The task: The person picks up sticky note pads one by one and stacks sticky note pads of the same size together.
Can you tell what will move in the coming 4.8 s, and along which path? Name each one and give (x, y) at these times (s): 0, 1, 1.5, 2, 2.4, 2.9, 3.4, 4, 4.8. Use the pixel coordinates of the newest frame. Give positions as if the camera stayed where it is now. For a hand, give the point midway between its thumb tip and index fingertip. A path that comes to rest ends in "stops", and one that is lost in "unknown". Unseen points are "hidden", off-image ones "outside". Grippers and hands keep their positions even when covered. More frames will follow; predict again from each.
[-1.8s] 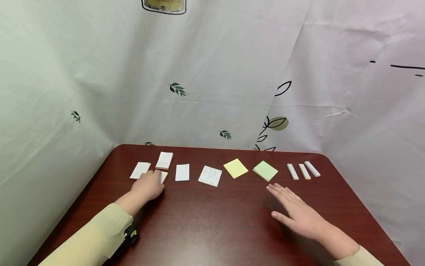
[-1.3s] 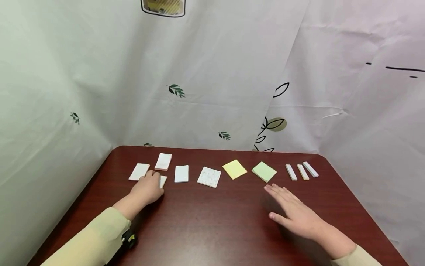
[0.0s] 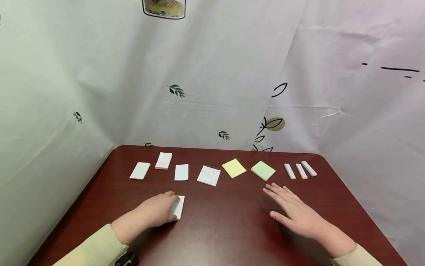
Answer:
yellow rectangular sticky note pad: (175, 207) (182, 211) (182, 211) (183, 211) (184, 209) (185, 203) (187, 198) (195, 211) (196, 211)
left hand: (172, 212) (184, 216) (182, 218) (180, 217) (179, 218) (177, 213) (184, 197) (193, 206) (196, 215)

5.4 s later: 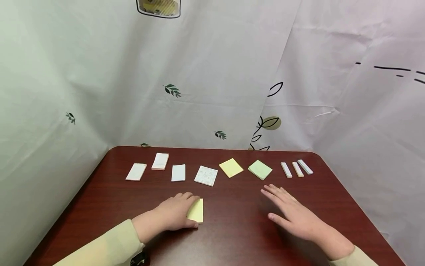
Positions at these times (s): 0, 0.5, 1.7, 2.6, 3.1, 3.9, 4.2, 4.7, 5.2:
left hand: (194, 214) (176, 192) (162, 196) (163, 195) (167, 190) (173, 182) (176, 178) (179, 176) (177, 179)
right hand: (264, 205) (264, 196) (208, 208) (197, 213) stops

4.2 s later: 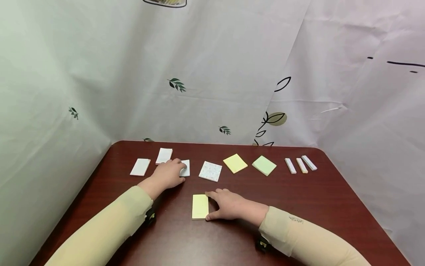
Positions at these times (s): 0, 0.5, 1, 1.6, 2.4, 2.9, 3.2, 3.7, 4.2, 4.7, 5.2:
blue rectangular sticky note pad: (183, 168) (184, 168) (183, 171) (179, 185) (176, 209) (177, 207) (177, 208) (177, 209) (179, 202) (178, 197) (177, 208)
left hand: (180, 175) (184, 172) (182, 175) (178, 189) (176, 215) (176, 211) (172, 214) (170, 215) (172, 208) (170, 200) (172, 205)

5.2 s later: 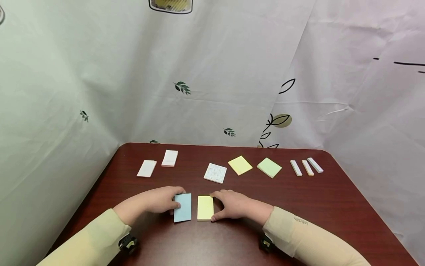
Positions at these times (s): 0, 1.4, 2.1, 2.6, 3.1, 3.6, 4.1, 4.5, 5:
blue rectangular sticky note pad: (183, 208) (183, 207) (184, 207) (190, 203) (199, 206) (200, 207) (203, 207) stops
left hand: (178, 205) (178, 208) (178, 204) (185, 197) (193, 202) (194, 202) (196, 204) stops

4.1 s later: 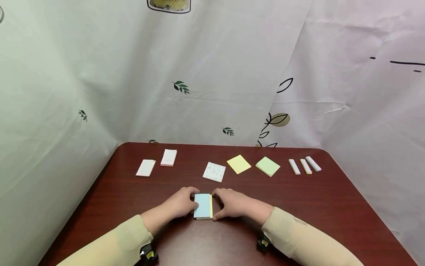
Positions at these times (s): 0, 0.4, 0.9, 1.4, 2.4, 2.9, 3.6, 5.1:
left hand: (195, 202) (197, 202) (196, 202) (196, 202) (197, 202) (185, 194) (174, 190) (168, 158)

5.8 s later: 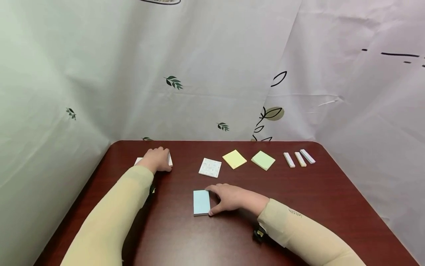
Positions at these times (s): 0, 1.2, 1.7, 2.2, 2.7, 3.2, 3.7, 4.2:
pink rectangular sticky note pad: (165, 159) (175, 203) (177, 207) (177, 205) (178, 206) (180, 203) (180, 195) (181, 198)
left hand: (164, 161) (172, 207) (175, 212) (176, 212) (175, 213) (174, 211) (177, 198) (180, 194)

